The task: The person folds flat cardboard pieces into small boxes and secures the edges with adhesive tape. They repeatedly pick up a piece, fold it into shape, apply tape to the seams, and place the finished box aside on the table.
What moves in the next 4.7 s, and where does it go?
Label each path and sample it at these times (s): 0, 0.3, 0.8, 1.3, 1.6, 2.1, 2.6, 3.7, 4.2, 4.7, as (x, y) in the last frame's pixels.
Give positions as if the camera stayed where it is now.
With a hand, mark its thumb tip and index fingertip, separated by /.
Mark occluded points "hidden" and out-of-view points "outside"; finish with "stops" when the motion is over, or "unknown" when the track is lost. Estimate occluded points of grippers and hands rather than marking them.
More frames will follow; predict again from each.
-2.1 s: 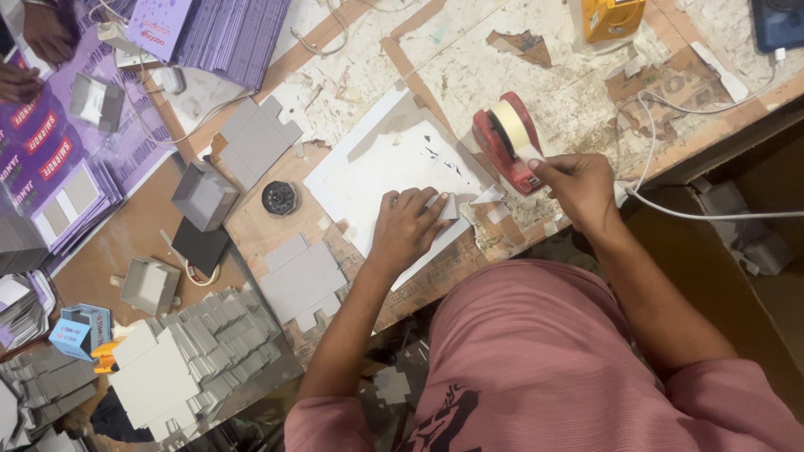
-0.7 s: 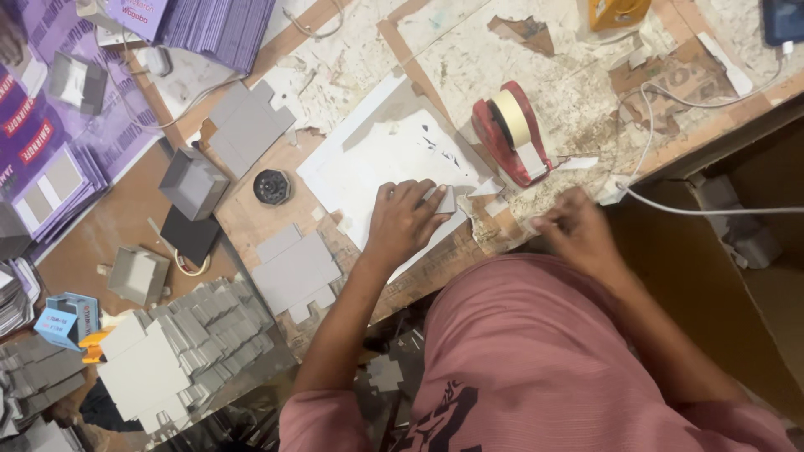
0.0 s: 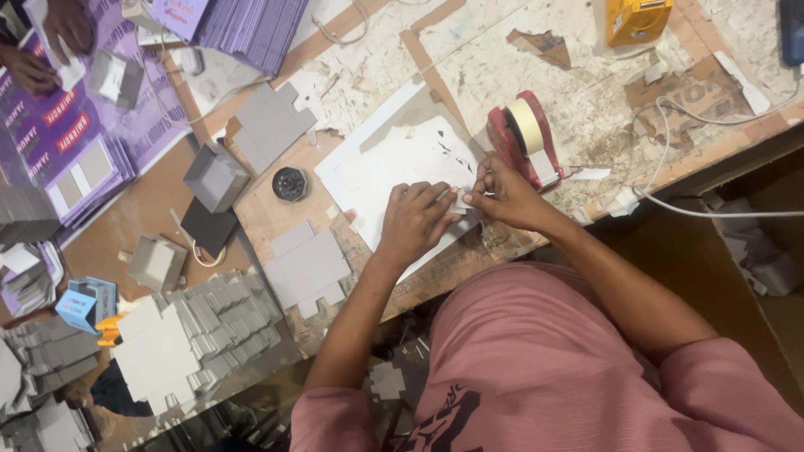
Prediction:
small grey cardboard box: (448, 206) (450, 206) (452, 205) (454, 224) (462, 226) (459, 228) stops
left hand: (459, 218)/(453, 192) (460, 220)/(452, 184) (462, 217)/(454, 181) (451, 193)/(416, 180) (465, 236)/(468, 207) (466, 248)/(470, 217) (467, 245)/(470, 215) (464, 249)/(466, 218) stops
right hand: (466, 198)/(477, 182) (453, 201)/(469, 183) (470, 201)/(479, 196) (473, 256)/(469, 243) (478, 242)/(475, 237) (479, 239)/(476, 229) (538, 154)/(536, 160) (481, 248)/(495, 235) (472, 240)/(495, 241) (466, 241)/(470, 234)

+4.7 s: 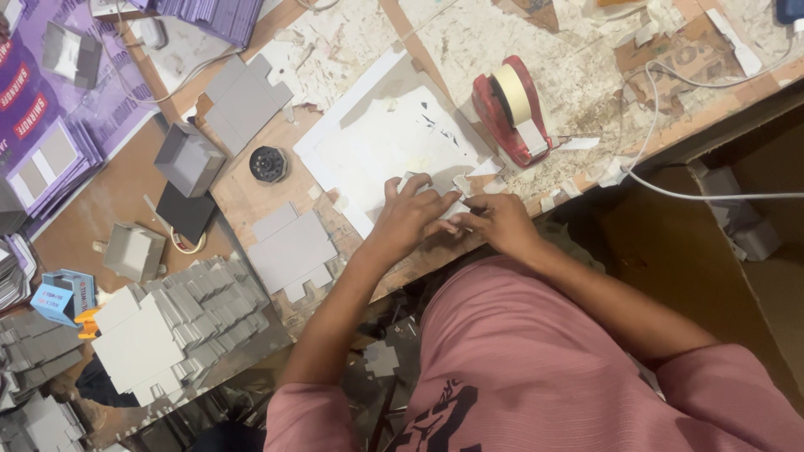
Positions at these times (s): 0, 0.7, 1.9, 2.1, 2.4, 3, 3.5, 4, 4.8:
grey cardboard box blank: (293, 250) (293, 250) (287, 265) (281, 270) (289, 260) (396, 225) (383, 209) (400, 195) (427, 189)
left hand: (451, 228)/(458, 193) (449, 235)/(449, 200) (338, 266)/(300, 223) (337, 277)/(311, 219) (352, 269)/(313, 209) (433, 283)/(370, 244) (378, 207)/(370, 209) (387, 193)/(386, 176) (447, 201)/(435, 158)
right hand: (456, 218)/(460, 211) (470, 212)/(467, 189) (721, 206)/(721, 196) unknown

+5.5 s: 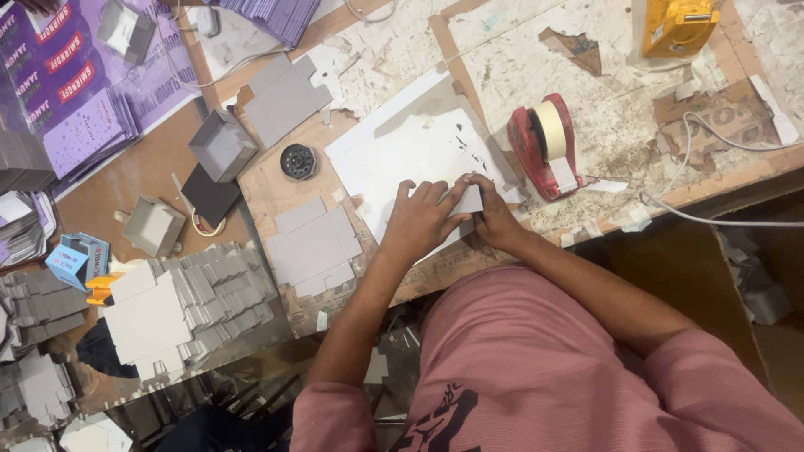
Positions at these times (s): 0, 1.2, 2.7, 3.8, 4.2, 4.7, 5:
short strip of tape: hidden hidden (584, 175) (477, 145) (469, 143) (491, 167) (495, 183)
left hand: (467, 217)/(462, 178) (467, 212)/(460, 176) (464, 213)/(459, 177) (463, 217)/(462, 182) (465, 217)/(461, 181) (465, 217)/(459, 182) (460, 202)/(431, 165)
right hand: (474, 210)/(467, 176) (571, 180)/(592, 172) (566, 189)/(560, 197) (479, 192)/(490, 125) (464, 196)/(471, 138) (481, 194)/(490, 159) (473, 245)/(480, 204)

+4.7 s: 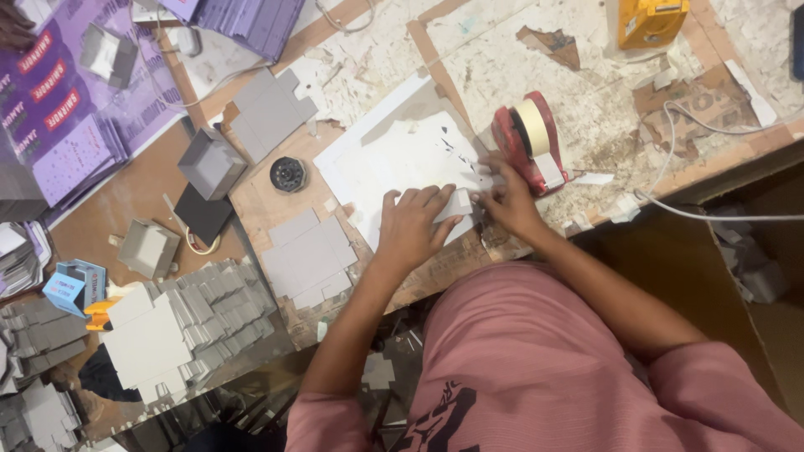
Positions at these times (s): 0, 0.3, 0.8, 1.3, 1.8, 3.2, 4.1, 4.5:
grey cardboard box blank: (450, 206) (451, 216) (450, 215) (450, 218) (450, 220) (450, 224) (446, 227) (441, 215)
short strip of tape: (482, 167) (486, 183) (476, 197) (463, 179) (458, 179) (462, 226) hidden hidden
left hand: (459, 219)/(450, 184) (453, 204)/(422, 169) (448, 185)/(416, 183) (460, 242)/(463, 205) (462, 244)/(466, 207) (459, 240)/(467, 208) (460, 249)/(461, 222) (457, 262)/(463, 246)
right hand: (474, 195)/(481, 160) (469, 246)/(474, 204) (472, 250)/(468, 236) (470, 220)/(466, 216) (470, 223)/(466, 218) (465, 226)/(479, 209) (477, 208)/(477, 194) (467, 222)/(461, 186)

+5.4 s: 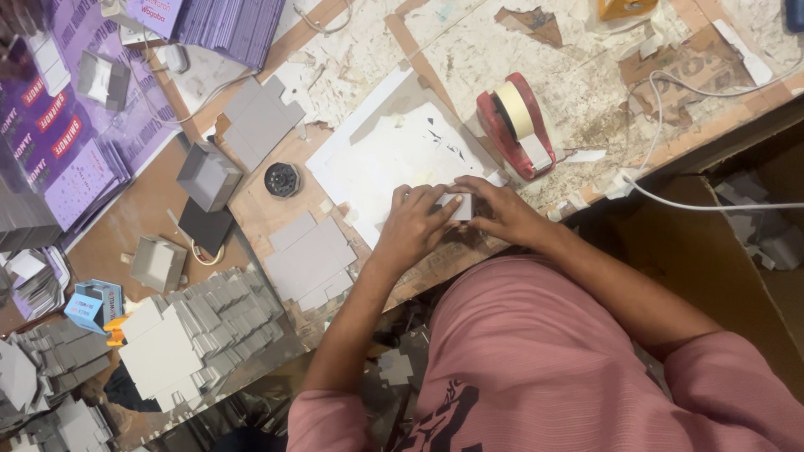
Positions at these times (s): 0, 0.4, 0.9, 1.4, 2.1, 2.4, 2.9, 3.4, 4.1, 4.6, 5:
short strip of tape: hidden hidden hidden hidden (535, 142) (548, 167) (588, 161) (575, 113) (614, 159) (478, 145) (474, 149)
right hand: (473, 224)/(456, 179) (473, 223)/(458, 176) (472, 224)/(458, 174) (471, 226)/(458, 174) (543, 153)/(535, 161) (550, 174)/(547, 175) (579, 161)/(598, 145) (539, 158)/(573, 115) (582, 201)/(616, 156) (475, 208)/(479, 147) (472, 211)/(479, 145)

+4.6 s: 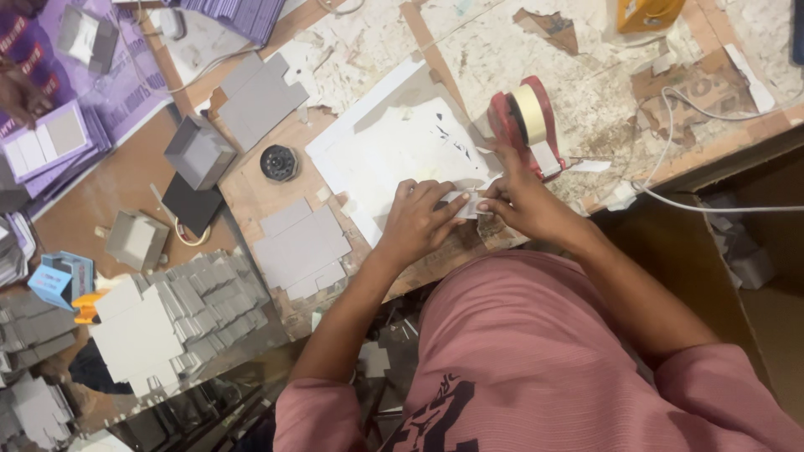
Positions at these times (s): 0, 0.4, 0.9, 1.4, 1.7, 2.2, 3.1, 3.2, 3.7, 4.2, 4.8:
short strip of tape: (487, 143) (483, 146) (472, 165) (483, 173) (483, 167) (477, 191) (485, 175) (485, 174) (474, 186) (491, 169) (483, 178)
left hand: (461, 224)/(468, 196) (462, 225)/(468, 198) (464, 225)/(461, 185) (462, 225)/(457, 187) (464, 225)/(459, 186) (450, 195)/(418, 192) (461, 231)/(464, 189) (461, 229)/(464, 189) (463, 237)/(465, 199) stops
right hand: (481, 206)/(488, 145) (477, 209)/(488, 143) (464, 211)/(474, 170) (484, 206)/(485, 174) (481, 197)/(484, 170) (476, 247)/(478, 190) (474, 211)/(475, 169) (473, 211)/(475, 167) (476, 219)/(472, 190) (481, 228)/(492, 169) (472, 227)/(480, 180)

